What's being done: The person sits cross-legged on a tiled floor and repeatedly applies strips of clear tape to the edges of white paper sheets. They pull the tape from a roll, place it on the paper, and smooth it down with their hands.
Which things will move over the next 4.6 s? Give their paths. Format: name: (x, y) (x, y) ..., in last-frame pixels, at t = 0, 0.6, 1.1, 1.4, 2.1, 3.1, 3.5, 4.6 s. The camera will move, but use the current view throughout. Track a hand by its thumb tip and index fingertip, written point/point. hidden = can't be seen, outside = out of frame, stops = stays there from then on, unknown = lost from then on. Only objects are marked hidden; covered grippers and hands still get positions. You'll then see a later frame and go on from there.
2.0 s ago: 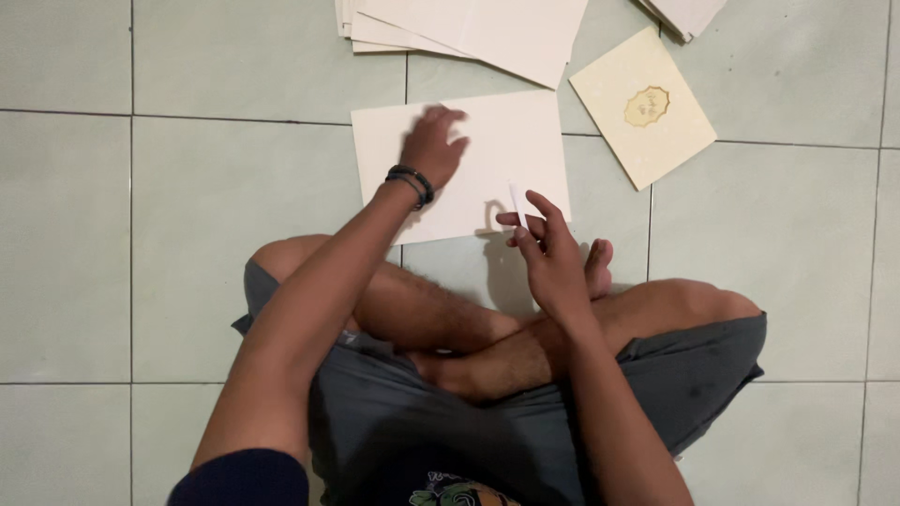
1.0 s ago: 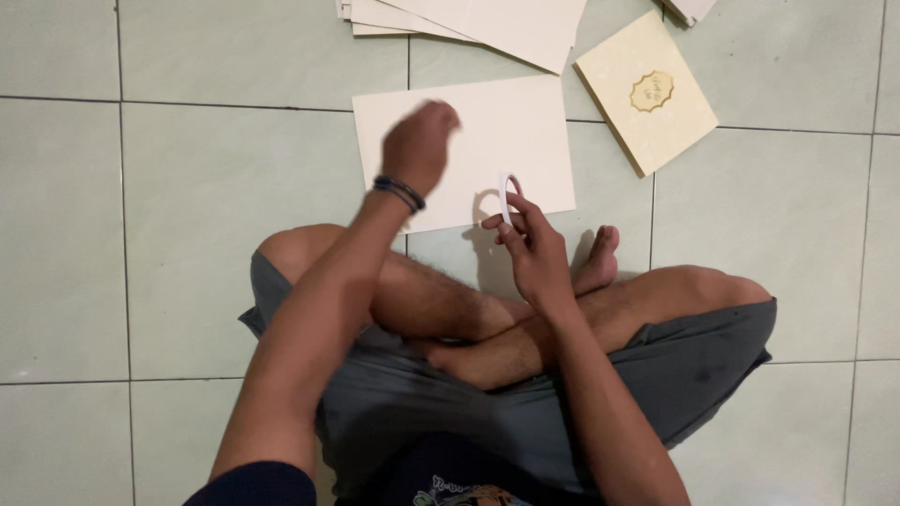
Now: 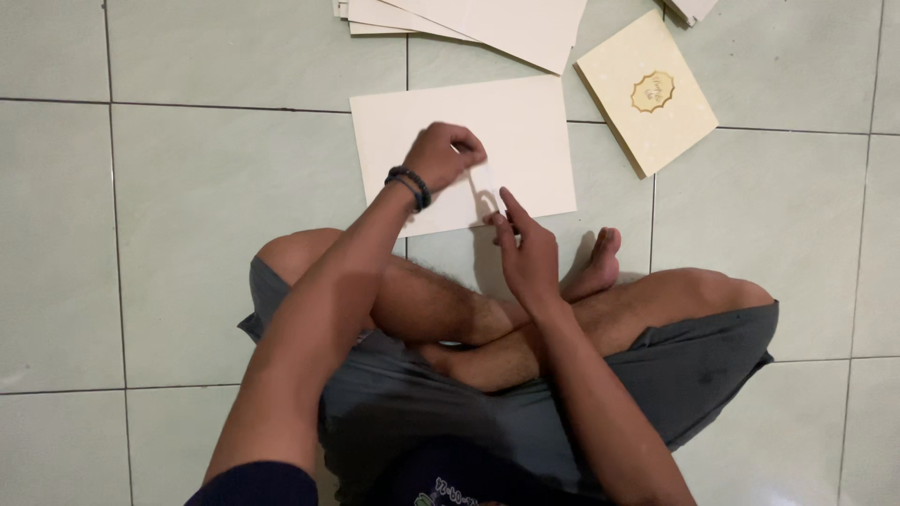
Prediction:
white tape roll: (499, 211) (508, 240) (510, 240) (509, 239) (508, 238) (509, 238) (509, 240) (545, 232)
left hand: (482, 158)/(485, 151) (446, 88)/(456, 96) (444, 90)/(455, 97) (443, 90)/(454, 96) (449, 89)/(455, 95) (469, 153)/(455, 104) (480, 210)/(467, 152) (473, 234)/(473, 163)
right hand: (501, 219)/(504, 191) (490, 250)/(482, 220) (486, 249)/(479, 218) (486, 252)/(478, 220) (485, 255)/(477, 222) (481, 251)/(474, 223) (478, 263)/(475, 226) (517, 241)/(507, 225)

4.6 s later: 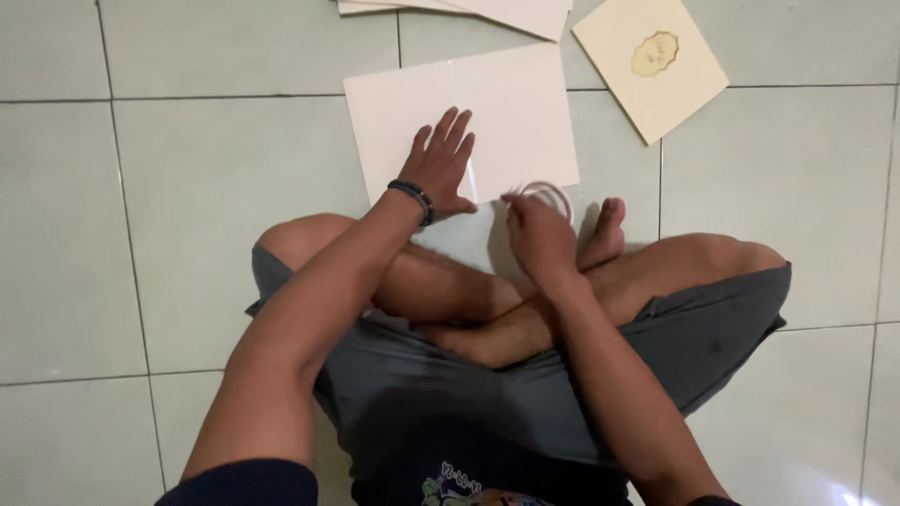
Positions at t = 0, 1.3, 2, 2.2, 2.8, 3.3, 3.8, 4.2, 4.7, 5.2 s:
white tape roll: (544, 204) (538, 162) (504, 155) (504, 160) (492, 169) (513, 216) stops
white paper sheet: (463, 129) outside outside stops
left hand: (473, 211)/(469, 138) outside (496, 122)/(497, 131) (490, 145)/(492, 141) (479, 135)/(481, 129) (439, 61)/(449, 70) (442, 63)/(446, 68) (441, 63)/(447, 67) (444, 62)/(447, 66) (447, 64)/(442, 49)
right hand: (516, 214)/(506, 200) (524, 173)/(512, 154) (504, 180)/(517, 134) (502, 180)/(512, 133) (493, 186)/(498, 152) (488, 226)/(481, 195) stops

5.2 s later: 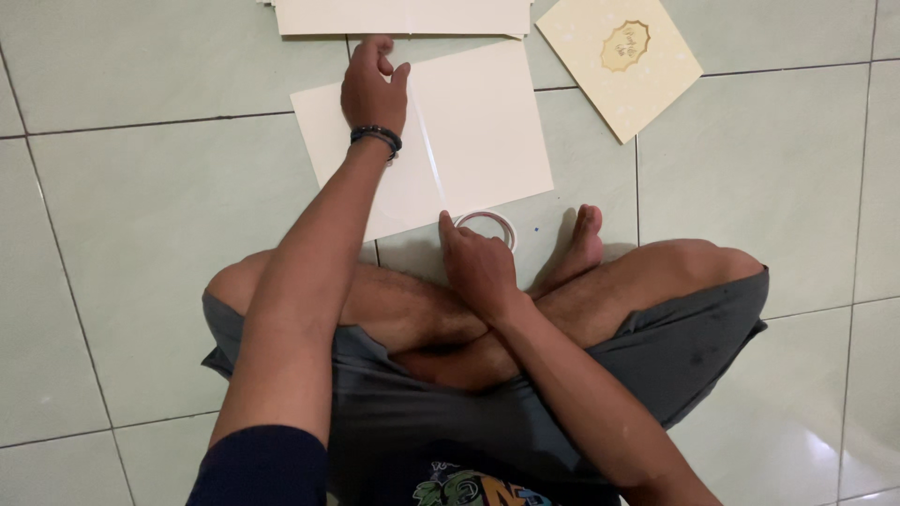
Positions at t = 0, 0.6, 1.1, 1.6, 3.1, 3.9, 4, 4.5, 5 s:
white tape roll: (484, 235) (485, 236) (484, 239) (472, 242) (474, 249) (470, 186) (476, 183) (471, 188) (466, 209)
white paper sheet: (425, 139) (425, 139) (425, 139) (425, 139) outside (412, 13) stops
left hand: (404, 69)/(396, 54) (443, 188)/(431, 129) (446, 218)/(433, 142) (447, 217)/(432, 143) outside (454, 149)/(455, 153) (455, 156)/(456, 158) (461, 172)/(462, 157) (432, 121)/(434, 115)
right hand: (461, 248)/(449, 214) (452, 246)/(446, 216) (455, 261)/(445, 241) (435, 269)/(432, 255) (448, 270)/(448, 277) (466, 206)/(486, 155) (471, 205)/(489, 156) (468, 207)/(484, 156) (461, 219)/(453, 206)

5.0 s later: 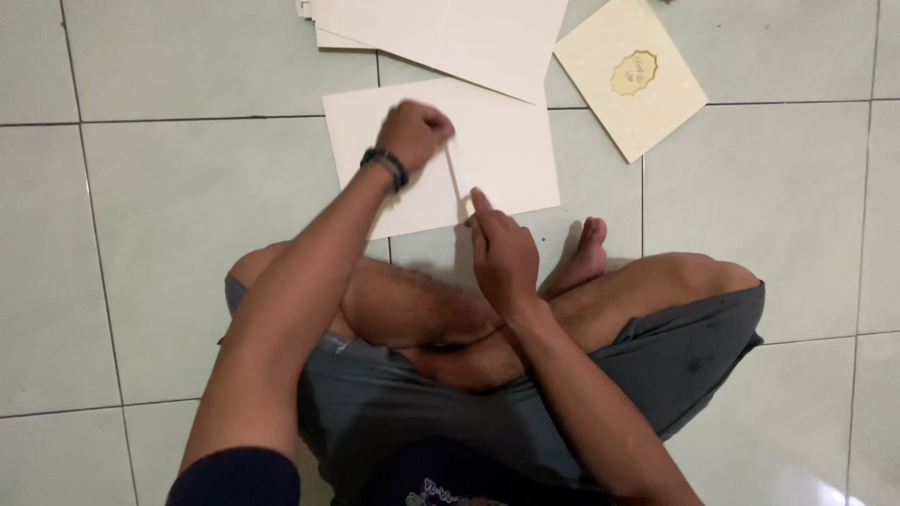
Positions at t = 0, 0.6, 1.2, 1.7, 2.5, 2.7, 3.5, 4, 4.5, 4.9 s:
white tape roll: (480, 215) (491, 236) (492, 235) (492, 236) (492, 238) (493, 238) (493, 247) (490, 251) (499, 258) (501, 258)
left hand: (452, 134)/(454, 129) (419, 83)/(430, 92) (428, 84)/(430, 87) (425, 85)/(430, 87) (443, 115)/(432, 86) (448, 154)/(436, 114) (462, 221)/(444, 146) (462, 225)/(444, 146) (458, 230)/(448, 153) (447, 230)/(454, 181)
right hand: (474, 224)/(467, 212) (469, 250)/(460, 218) (468, 251)/(459, 219) (471, 255)/(460, 220) (468, 256)/(460, 222) (465, 254)/(459, 223) (466, 272)/(453, 248) (460, 269)/(455, 248) (467, 277)/(459, 260) (469, 277)/(471, 275)

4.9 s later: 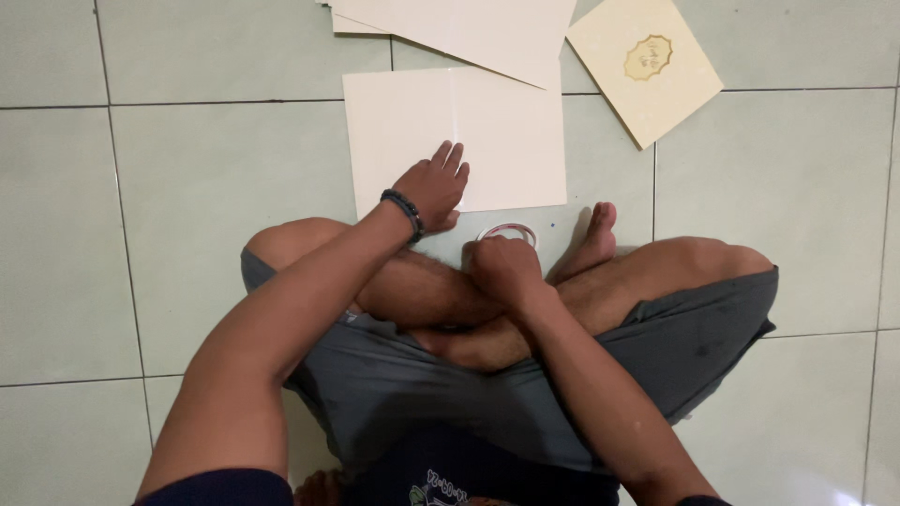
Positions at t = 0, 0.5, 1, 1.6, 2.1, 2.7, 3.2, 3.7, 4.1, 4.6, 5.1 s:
white tape roll: (508, 242) (500, 245) (497, 243) (491, 239) (480, 188) (485, 170) (481, 167) (477, 169) stops
white paper sheet: (454, 139) (460, 136) (464, 53) outside outside stops
left hand: (455, 214)/(463, 166) (459, 136)/(450, 137) unknown
right hand: (476, 260)/(479, 259) (472, 259)/(472, 259) (470, 258)/(472, 267) (458, 257)/(459, 254) (479, 209)/(493, 161) (484, 192)/(500, 145) (482, 193)/(496, 147) (479, 193)/(493, 147) (476, 197)/(486, 154) stops

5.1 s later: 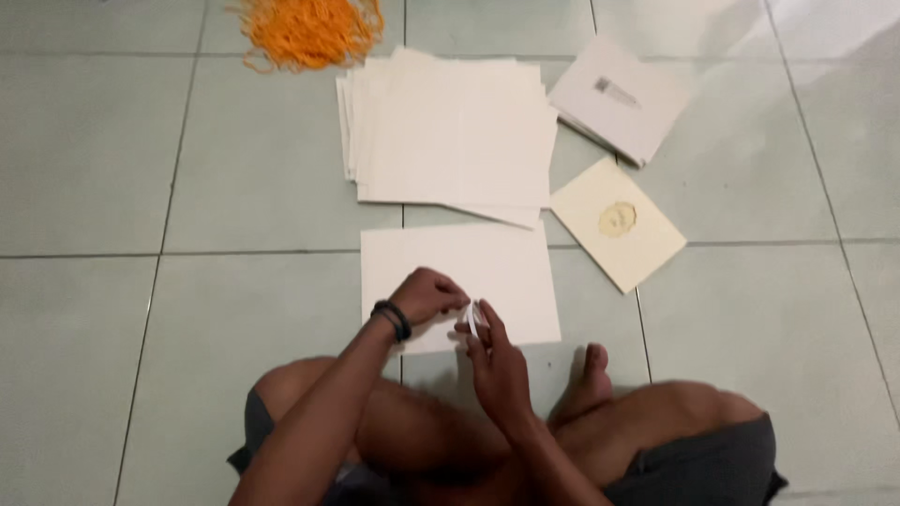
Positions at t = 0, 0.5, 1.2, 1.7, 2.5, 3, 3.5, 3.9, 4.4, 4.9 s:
white tape roll: (474, 319) (473, 321) (479, 324) (476, 327) (474, 326) (473, 325) (473, 327) (474, 327) (472, 335) (491, 359)
left hand: (466, 302)/(466, 303) (465, 302)/(466, 295) (466, 288)/(464, 290) (466, 288)/(463, 287) (467, 288)/(464, 289) (468, 291)/(467, 287) (467, 290)/(467, 288) (464, 280)/(464, 278) (448, 240)/(452, 241) (453, 230)/(451, 233)
right hand: (473, 339)/(482, 302) (473, 337)/(480, 303) (469, 335)/(477, 305) (467, 338)/(476, 308) (467, 337)/(475, 306) (469, 338)/(478, 309) (469, 340)/(476, 309) (470, 341)/(476, 310) (472, 346)/(474, 317) (467, 368)/(462, 341)

